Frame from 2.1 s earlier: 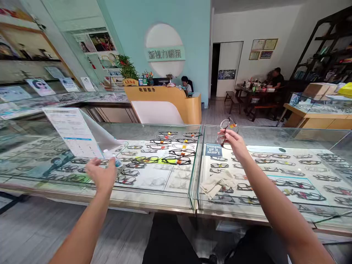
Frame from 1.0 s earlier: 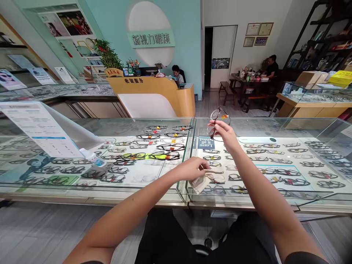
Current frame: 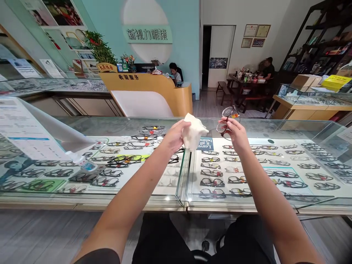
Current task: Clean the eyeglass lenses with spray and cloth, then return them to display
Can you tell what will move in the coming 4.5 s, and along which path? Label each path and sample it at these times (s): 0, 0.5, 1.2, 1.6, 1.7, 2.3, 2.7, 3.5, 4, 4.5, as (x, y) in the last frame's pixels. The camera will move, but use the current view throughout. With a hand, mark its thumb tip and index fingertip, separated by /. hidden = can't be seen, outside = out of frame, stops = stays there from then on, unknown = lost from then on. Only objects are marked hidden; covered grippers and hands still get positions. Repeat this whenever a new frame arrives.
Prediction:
round tortoiseshell eyeglasses: (227, 121) (207, 131) (202, 138) (202, 139) (202, 139) (203, 137) (201, 140) stops
beige cleaning cloth: (194, 131) (195, 134) (198, 134) (197, 134) (195, 135) (196, 135) (193, 139) (194, 139) stops
left hand: (191, 123)/(191, 123) (196, 129)/(191, 126) (197, 129)/(193, 130) (200, 133)/(200, 133) (201, 134)/(199, 134) (197, 135)/(198, 133) (197, 129)/(196, 135) (193, 128)/(195, 136) (194, 127)/(194, 136) (199, 132)/(198, 135)
right hand: (226, 122)/(222, 119) (207, 136)/(202, 135) (200, 141)/(197, 145) (201, 142)/(196, 146) (201, 143)/(196, 147) (204, 139)/(199, 146) (201, 141)/(196, 149) (202, 140)/(198, 148) (198, 143)/(194, 152) (200, 142)/(195, 150)

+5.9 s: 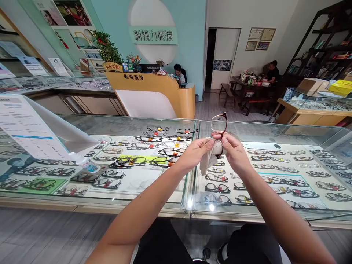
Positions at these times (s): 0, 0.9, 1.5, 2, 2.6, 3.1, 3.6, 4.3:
left hand: (216, 141)/(216, 149) (215, 140)/(218, 145) (217, 141)/(219, 142) (220, 148)/(219, 143) (215, 144)/(215, 149) (213, 137)/(217, 143) (215, 140)/(214, 148) (217, 142)/(214, 145)

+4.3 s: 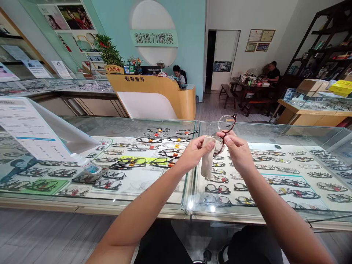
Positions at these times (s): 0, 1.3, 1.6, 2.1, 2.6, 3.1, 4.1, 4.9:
round tortoiseshell eyeglasses: (223, 134) (241, 126) (239, 114) (226, 98) (222, 91) (223, 90) (223, 91) (223, 87)
beige cleaning cloth: (208, 156) (257, 187) stops
left hand: (216, 142)/(214, 146) (223, 128)/(223, 110) (227, 121)/(225, 88) (215, 107)/(203, 85) (213, 99)/(197, 81) (212, 97)/(198, 81) (215, 99)/(198, 80) (212, 100)/(195, 74)
right hand: (224, 138)/(217, 135) (246, 121)/(240, 130) (244, 105)/(239, 122) (253, 96)/(243, 95) (241, 104)/(246, 89) (241, 101)/(248, 90) (240, 103)/(246, 91) (257, 89)/(252, 88)

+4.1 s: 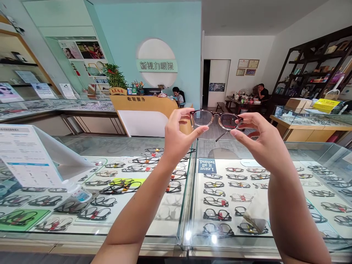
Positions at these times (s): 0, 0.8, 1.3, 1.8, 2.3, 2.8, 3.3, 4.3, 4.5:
round tortoiseshell eyeglasses: (216, 120) (216, 117) (214, 119) (217, 119) (219, 121) (216, 119) (217, 117) (211, 118) (209, 119)
left hand: (209, 127)/(195, 111) (207, 128)/(192, 107) (205, 129)/(194, 109) (210, 131)/(193, 109) (214, 130)/(197, 113) (206, 126)/(195, 111) (208, 127)/(192, 106) (203, 131)/(189, 104) (202, 129)/(189, 105)
right hand: (232, 131)/(236, 120) (244, 121)/(240, 118) (245, 122)/(241, 120) (245, 118)/(239, 118) (241, 117)/(236, 123) (242, 119)/(239, 126) (245, 116)/(240, 116) (235, 121)/(233, 117) (233, 122)/(231, 119)

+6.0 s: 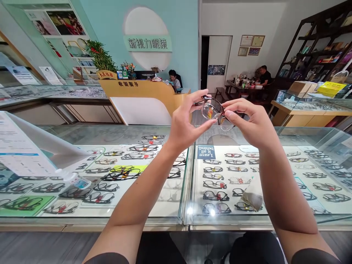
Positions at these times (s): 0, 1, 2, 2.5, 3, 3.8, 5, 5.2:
round tortoiseshell eyeglasses: (219, 114) (220, 105) (160, 166) (132, 165) stops
left hand: (220, 128)/(211, 92) (213, 114)/(205, 106) (151, 178)/(150, 181) (128, 166)/(130, 163) (133, 168)/(135, 165) (135, 156)/(139, 156) (203, 149)/(202, 146) (202, 149)/(201, 147)
right hand: (224, 113)/(223, 119) (219, 109)/(221, 112) (186, 172)/(183, 167) (222, 149)/(221, 149) (221, 149)/(220, 151) (220, 149)/(220, 151) (205, 152)/(206, 155) (206, 152)/(206, 155)

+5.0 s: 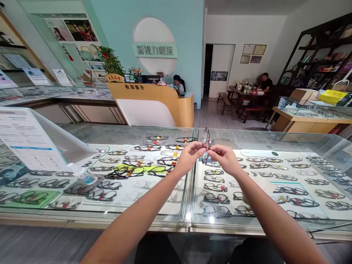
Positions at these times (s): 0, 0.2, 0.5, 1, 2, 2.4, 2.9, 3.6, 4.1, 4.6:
small spray bottle with blue label: (85, 176) (85, 176) (85, 176) (85, 176) (85, 176) (85, 176) (85, 176) (85, 176) (71, 179) (85, 165)
thin clear-rimmed eyeglasses: (206, 145) (207, 145) (209, 143) (215, 141) (215, 143) (203, 133) (221, 140) (219, 138) (224, 135) (230, 133)
left hand: (206, 149)/(205, 146) (205, 149)/(204, 147) (204, 149)/(203, 146) (204, 150)/(205, 148) (206, 151)/(205, 150) (196, 142)/(194, 141) (208, 153)/(203, 149) (165, 166)/(169, 169) (91, 174)/(65, 173) (107, 161)/(105, 159)
right hand: (207, 152)/(208, 155) (208, 152)/(209, 155) (214, 148)/(213, 151) (234, 137)/(232, 138) (222, 151)/(221, 138) (214, 150)/(214, 151) (204, 159)/(203, 150) (208, 157)/(205, 147) (215, 155)/(211, 146) (221, 149)/(218, 144)

